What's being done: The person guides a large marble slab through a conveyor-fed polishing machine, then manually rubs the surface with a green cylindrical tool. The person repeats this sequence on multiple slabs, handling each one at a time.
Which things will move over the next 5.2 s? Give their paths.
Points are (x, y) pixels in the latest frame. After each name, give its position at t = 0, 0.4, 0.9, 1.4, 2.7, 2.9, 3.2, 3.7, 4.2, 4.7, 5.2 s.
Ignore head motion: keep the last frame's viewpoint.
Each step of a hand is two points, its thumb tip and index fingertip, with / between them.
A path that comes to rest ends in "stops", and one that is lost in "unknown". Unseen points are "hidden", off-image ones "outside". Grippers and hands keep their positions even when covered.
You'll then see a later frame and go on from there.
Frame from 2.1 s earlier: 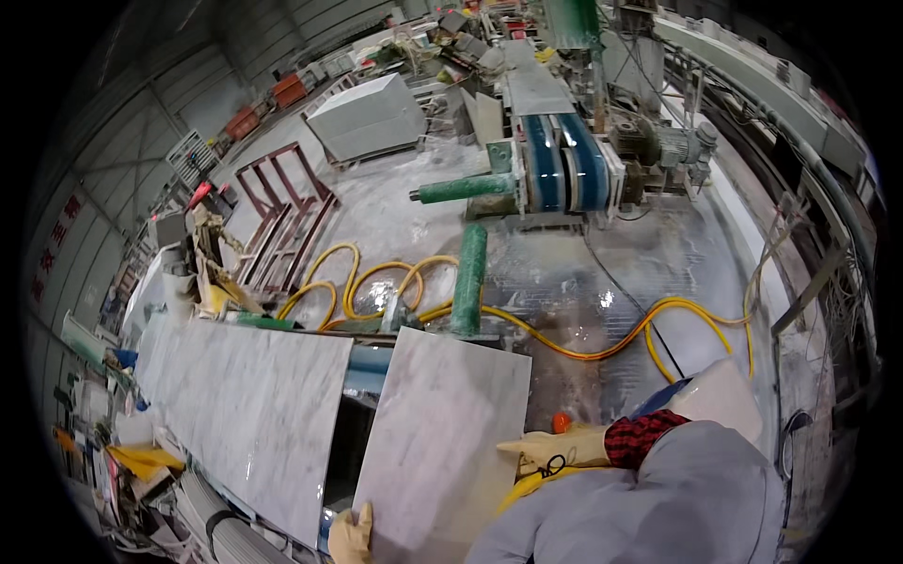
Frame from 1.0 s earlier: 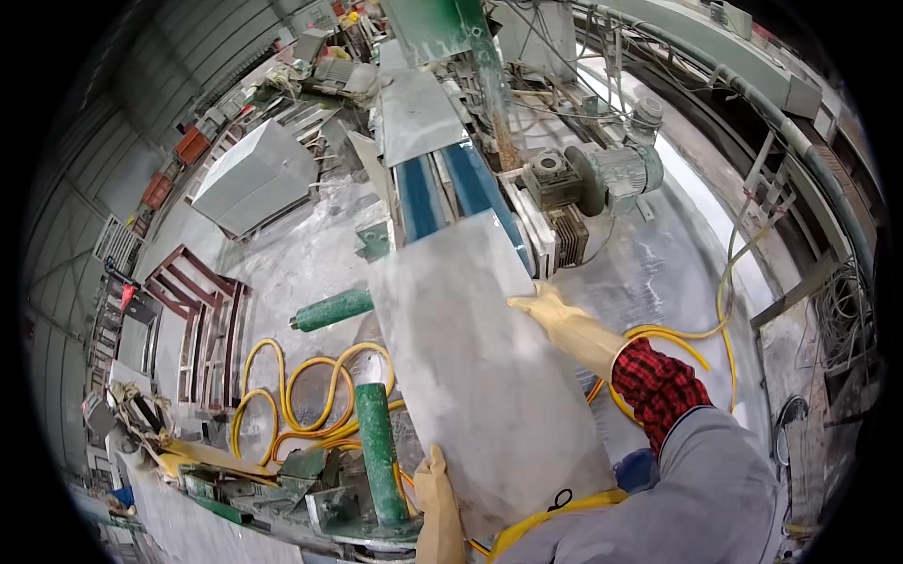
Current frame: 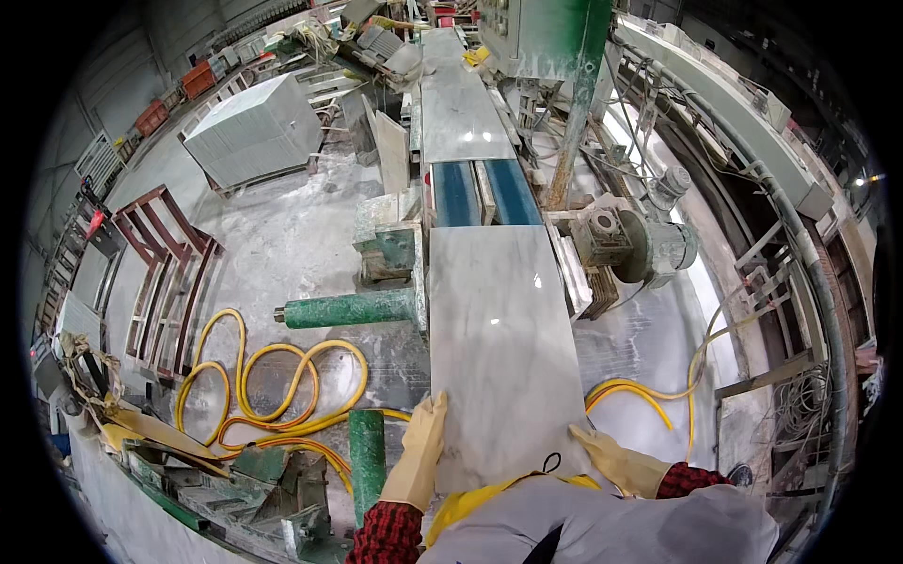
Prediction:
pale grey marble slab: (504, 345) (496, 303) (492, 209) (486, 217) (482, 207) (482, 203) (481, 190) (479, 195) (472, 183) (451, 162) (438, 179)
left hand: (438, 394)/(438, 403) (439, 415)/(447, 419) (437, 342)/(447, 352) (444, 371)/(455, 380) (442, 360)/(440, 367) (446, 360)/(442, 367) (462, 349)/(446, 355) (454, 336)/(454, 346) (451, 325)/(463, 342) (385, 391)/(398, 399) (391, 397)/(403, 402)
right hand: (570, 438)/(565, 427) (560, 396)/(554, 398) (541, 324)/(541, 329) (556, 348)/(540, 385) (545, 316)/(534, 338) (546, 312)/(535, 334) (542, 313)/(538, 333) (553, 321)/(543, 342) (550, 308)/(542, 329) (446, 294)/(437, 274) (445, 301)/(433, 274)

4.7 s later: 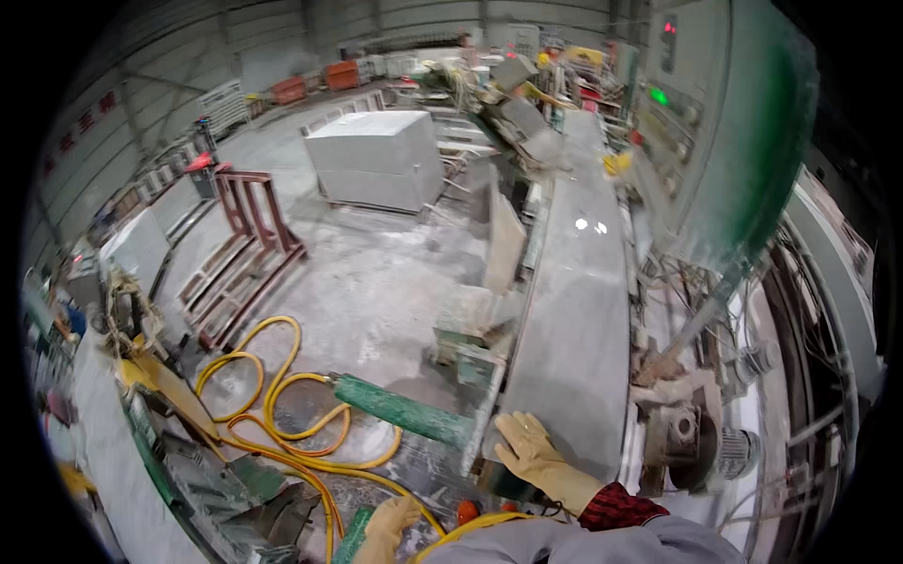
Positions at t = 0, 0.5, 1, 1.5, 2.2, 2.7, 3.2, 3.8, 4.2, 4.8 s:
pale grey marble slab: (569, 374) (546, 374) (523, 413) hidden hidden hidden hidden hidden hidden hidden
grey-veined marble slab: (155, 536) (155, 536) (155, 536) (155, 536) (155, 536) (155, 536) (155, 536) (155, 536) outside outside
left hand: (406, 495)/(415, 504) (409, 499)/(418, 505) (416, 507)/(425, 510) outside outside outside unknown
right hand: (505, 448)/(505, 426) (501, 447)/(501, 418) (570, 452)/(565, 430) (535, 444)/(521, 427) (511, 405)/(501, 385) (398, 536)/(382, 524) outside outside stops

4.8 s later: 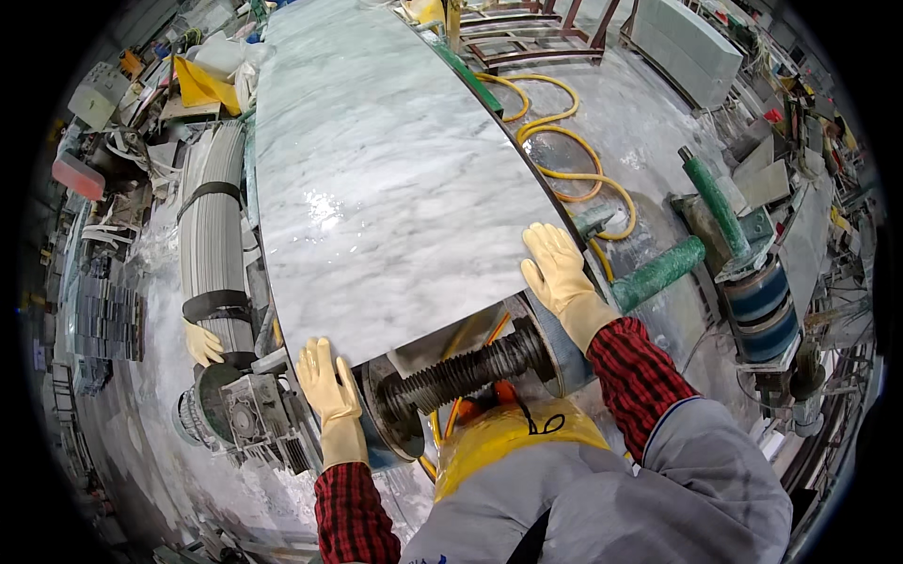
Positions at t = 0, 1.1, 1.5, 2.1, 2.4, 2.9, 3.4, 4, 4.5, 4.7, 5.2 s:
grey-veined marble slab: (402, 268) (412, 273) (413, 274) (411, 279) (413, 281) (414, 285) (415, 290) (417, 295) (419, 298) stops
left hand: (337, 359)/(322, 341) (336, 367)/(322, 348) (337, 369)/(323, 349) (338, 372)/(324, 352) (339, 374)/(325, 353) (340, 377)/(326, 356) (343, 379)/(327, 360) (344, 382)/(328, 363) (346, 385)/(330, 366) stops

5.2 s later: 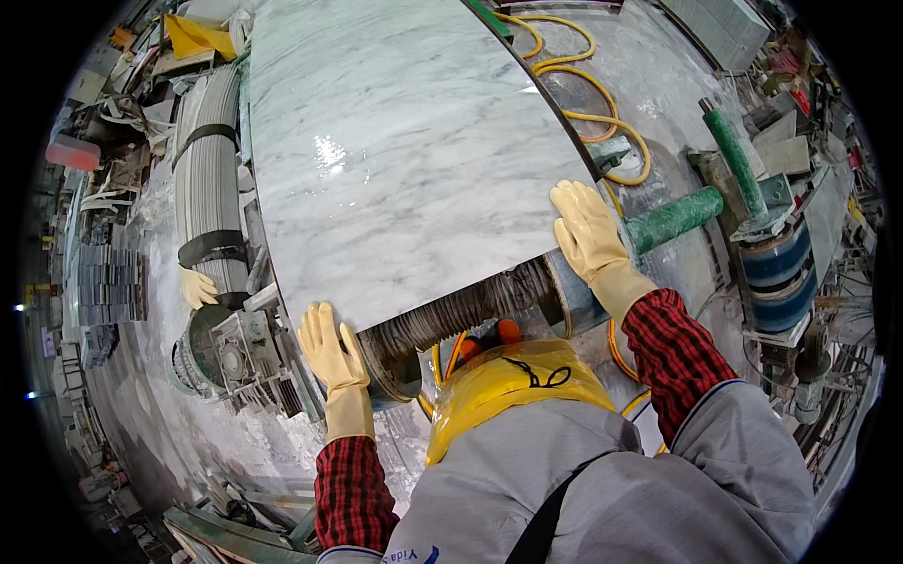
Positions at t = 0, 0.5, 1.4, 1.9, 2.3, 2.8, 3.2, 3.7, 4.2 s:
grey-veined marble slab: (419, 228) (421, 232) (422, 238) (423, 241) (424, 246) stops
left hand: (343, 323)/(326, 304) (344, 327)/(327, 307) (347, 333)/(330, 314) (350, 335)/(332, 316) (350, 338)/(332, 318) (352, 342)/(334, 321) stops
right hand: (564, 220)/(559, 194) (565, 223)/(560, 196) (568, 228)/(563, 202) (571, 233)/(565, 206) (573, 236)/(567, 209) (574, 239)/(569, 213) (575, 242)/(570, 217) stops

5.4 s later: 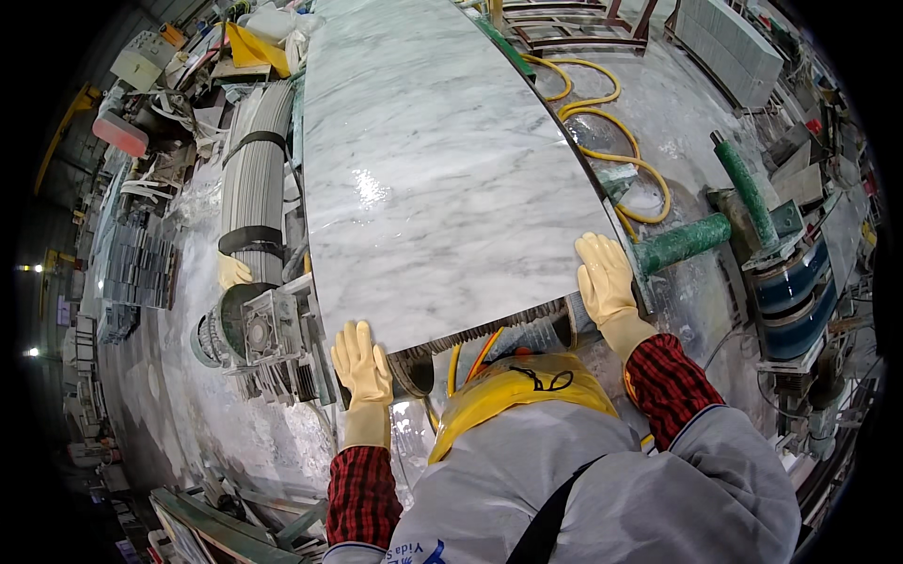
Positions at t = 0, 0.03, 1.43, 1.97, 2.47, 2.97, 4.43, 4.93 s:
grey-veined marble slab: (454, 261) (454, 261) (456, 270) (457, 273) (456, 279) (454, 268) (484, 279) (494, 307)
left hand: (378, 346)/(361, 323) (378, 346)/(361, 323) (381, 355)/(363, 333) (381, 359)/(365, 336) (381, 365)/(365, 340) (370, 311)/(353, 287) (362, 324)/(352, 294) (373, 358)/(360, 325)
right hand: (582, 268)/(581, 243) (582, 269)/(581, 243) (588, 276)/(587, 252) (591, 279)/(588, 256) (591, 290)/(591, 263) (561, 231)/(562, 199) (491, 329)/(493, 330) (524, 358)/(513, 377)

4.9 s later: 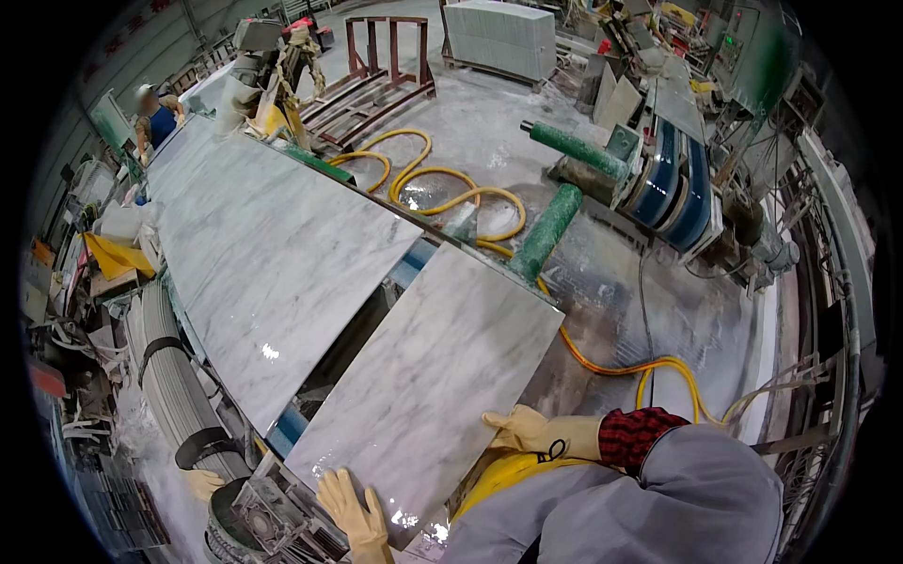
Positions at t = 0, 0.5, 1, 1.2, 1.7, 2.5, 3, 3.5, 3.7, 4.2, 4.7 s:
grey-veined marble slab: (430, 388) (431, 375) (449, 334) (510, 249) (655, 217) (660, 213) (670, 187) (667, 176) (668, 175) (669, 170) (670, 167)
left hand: (365, 489)/(336, 470) (336, 409)/(317, 408) (318, 404)/(298, 407) (379, 311)/(367, 327) (605, 223)/(599, 243) (628, 195)/(617, 206) (632, 192)/(628, 207) (626, 201)/(626, 213) (633, 201)/(632, 213) (635, 195)/(635, 206) (636, 193)/(637, 202)
right hand: (483, 410)/(486, 430) (478, 419)/(482, 429) (488, 403)/(478, 394) (542, 314)/(531, 310) (683, 224)/(679, 224) (684, 233)/(686, 223) (691, 259)/(691, 266) (693, 250)/(680, 256) (686, 246)/(668, 253) (685, 237)/(669, 245) (689, 228)/(674, 235)

